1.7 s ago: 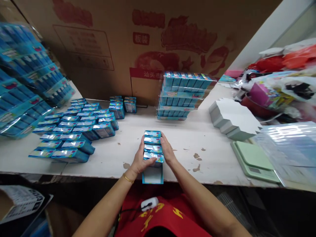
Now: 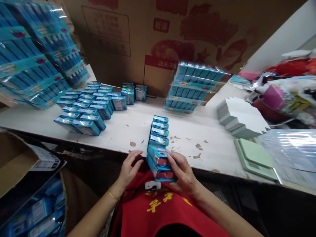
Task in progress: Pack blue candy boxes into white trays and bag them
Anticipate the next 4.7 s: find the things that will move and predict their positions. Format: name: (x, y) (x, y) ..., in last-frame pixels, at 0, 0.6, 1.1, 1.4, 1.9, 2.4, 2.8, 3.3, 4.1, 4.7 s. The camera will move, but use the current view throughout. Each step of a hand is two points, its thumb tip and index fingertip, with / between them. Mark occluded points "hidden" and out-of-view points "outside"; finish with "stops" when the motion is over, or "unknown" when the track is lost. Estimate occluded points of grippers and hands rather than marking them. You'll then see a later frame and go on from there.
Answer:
display tray of blue candy boxes: (159, 146) (157, 136) (158, 139) (162, 143) (164, 143) (165, 142) (171, 144) stops
pair of blue candy boxes: (161, 164) (157, 151) (163, 152) (168, 156) (169, 155) (169, 154) (174, 156) (175, 159) stops
clear plastic bag: hidden hidden hidden hidden (291, 161) (288, 159) (277, 158) (300, 138) (188, 148) (181, 146)
left hand: (140, 162)/(142, 153) (140, 149)/(143, 145) (157, 138)/(159, 136) (167, 143)/(164, 139) unknown
right hand: (165, 177)/(169, 157) (156, 162)/(154, 140) (179, 149)/(171, 140) (259, 161)/(254, 158) (278, 171)/(284, 169) (287, 174)/(288, 177) (288, 177)/(283, 179) (302, 150)/(293, 154) (196, 165)/(194, 157) (187, 152)/(189, 156)

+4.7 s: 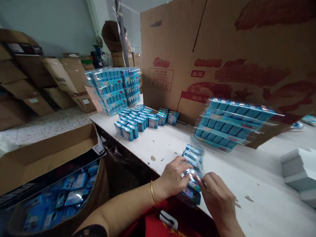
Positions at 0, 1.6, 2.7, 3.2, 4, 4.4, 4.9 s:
display tray of blue candy boxes: (193, 172) (193, 172) (183, 178) (188, 176) (190, 173) (186, 177) (184, 180)
pair of blue candy boxes: (192, 191) (192, 191) (183, 194) (187, 190) (191, 186) (186, 190) (184, 195)
clear plastic bag: (195, 170) (198, 116) (190, 144) (194, 143) (194, 141) (191, 148) (190, 153)
left hand: (195, 177)/(197, 168) (180, 115)/(178, 111) unknown
right hand: (199, 177)/(203, 186) (224, 120)/(236, 111) (199, 161)/(202, 155) (203, 156)/(199, 157) (205, 157)/(200, 155) (201, 166)/(200, 169) (201, 172)/(199, 175)

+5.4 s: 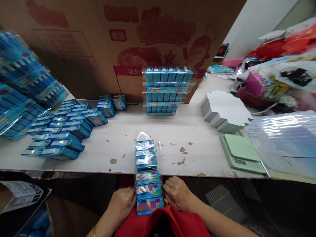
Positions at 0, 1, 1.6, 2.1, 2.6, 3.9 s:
display tray of blue candy boxes: (148, 176) (143, 153) (143, 153) (141, 148) (139, 150) (117, 149)
pair of blue candy boxes: (150, 198) (142, 171) (142, 171) (138, 164) (133, 171) (94, 163)
clear plastic bag: (148, 165) (144, 151) (142, 148) (142, 148) (141, 148) (117, 149)
left hand: (135, 192)/(135, 194) (131, 171)/(130, 167) (131, 171)/(132, 172) (130, 170)/(129, 173) (125, 166)/(124, 171) (94, 156)/(101, 160)
right hand: (166, 190)/(167, 193) (156, 188)/(153, 190) (143, 177)/(140, 179) (146, 180)/(143, 178) (147, 187)/(149, 189) (138, 126)/(143, 127)

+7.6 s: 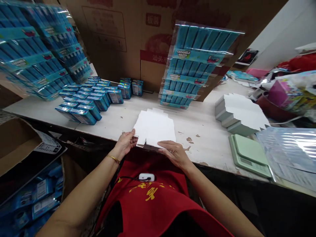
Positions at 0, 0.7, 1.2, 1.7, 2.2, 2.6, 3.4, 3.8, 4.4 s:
white cardboard tray blank: (155, 128) (159, 130) (151, 135) (150, 131) (146, 133) (144, 134) (148, 128) stops
few white cardboard tray blanks: (156, 127) (161, 129) (155, 134) (166, 133) (192, 137) stops
left hand: (137, 131)/(136, 135) (143, 138)/(148, 141) (143, 143)/(144, 142) (155, 144)/(152, 139) (135, 145)/(135, 145) (128, 150)/(132, 145) (142, 141)/(141, 147) (146, 143)/(144, 145) (146, 142)/(144, 143)
right hand: (161, 148)/(158, 146) (168, 150)/(168, 154) (193, 155)/(189, 154) (160, 149)/(157, 141) (170, 154)/(165, 144) (161, 153)/(156, 146) (149, 142)/(150, 145) (148, 141)/(149, 144) (153, 151)/(146, 141)

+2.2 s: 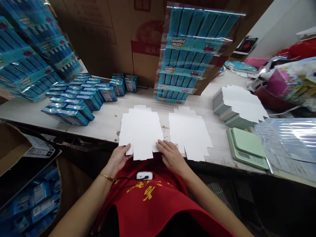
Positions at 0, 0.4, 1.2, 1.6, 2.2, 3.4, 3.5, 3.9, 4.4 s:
white cardboard tray blank: (141, 132) (140, 133) (143, 127) (142, 127) (142, 125) (141, 123) (139, 123) (141, 120) (147, 129)
left hand: (130, 146)/(131, 145) (123, 151)/(127, 145) (137, 141)/(136, 147) (142, 142)/(140, 144) (141, 141)/(139, 142) (136, 141)/(137, 143) (136, 141)/(138, 143) (138, 134)/(141, 129) (128, 118)/(121, 114)
right hand: (167, 153)/(161, 142) (158, 151)/(153, 145) (145, 141)/(146, 144) (144, 140)/(145, 143) (150, 150)/(142, 140) (146, 140)/(145, 143) (146, 140)/(146, 143) (143, 140)/(143, 140) (139, 152)/(140, 152)

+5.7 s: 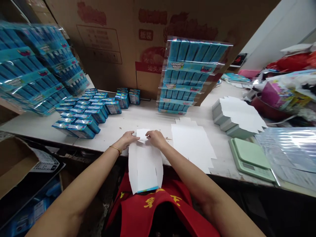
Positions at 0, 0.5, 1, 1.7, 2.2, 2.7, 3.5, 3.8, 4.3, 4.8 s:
white cardboard tray blank: (146, 163) (150, 164) (147, 165) (147, 165) (147, 165) (146, 166) (147, 163) (145, 148) (146, 142) (144, 140)
left hand: (141, 138)/(138, 134) (141, 134)/(138, 140) (137, 142)/(139, 139) (137, 140)/(138, 140) (139, 138)/(138, 142) (136, 141)/(137, 138) (135, 143)/(137, 143) (133, 136)/(133, 134) (139, 164)/(143, 158) (143, 154)/(143, 155)
right hand: (149, 138)/(146, 135) (147, 133)/(148, 138) (145, 137)/(145, 137) (145, 141)/(142, 140) (144, 138)/(141, 136) (139, 139)/(139, 140) (143, 136)/(142, 136) (168, 154)/(163, 144) (160, 157)/(156, 156) (153, 164)/(149, 155)

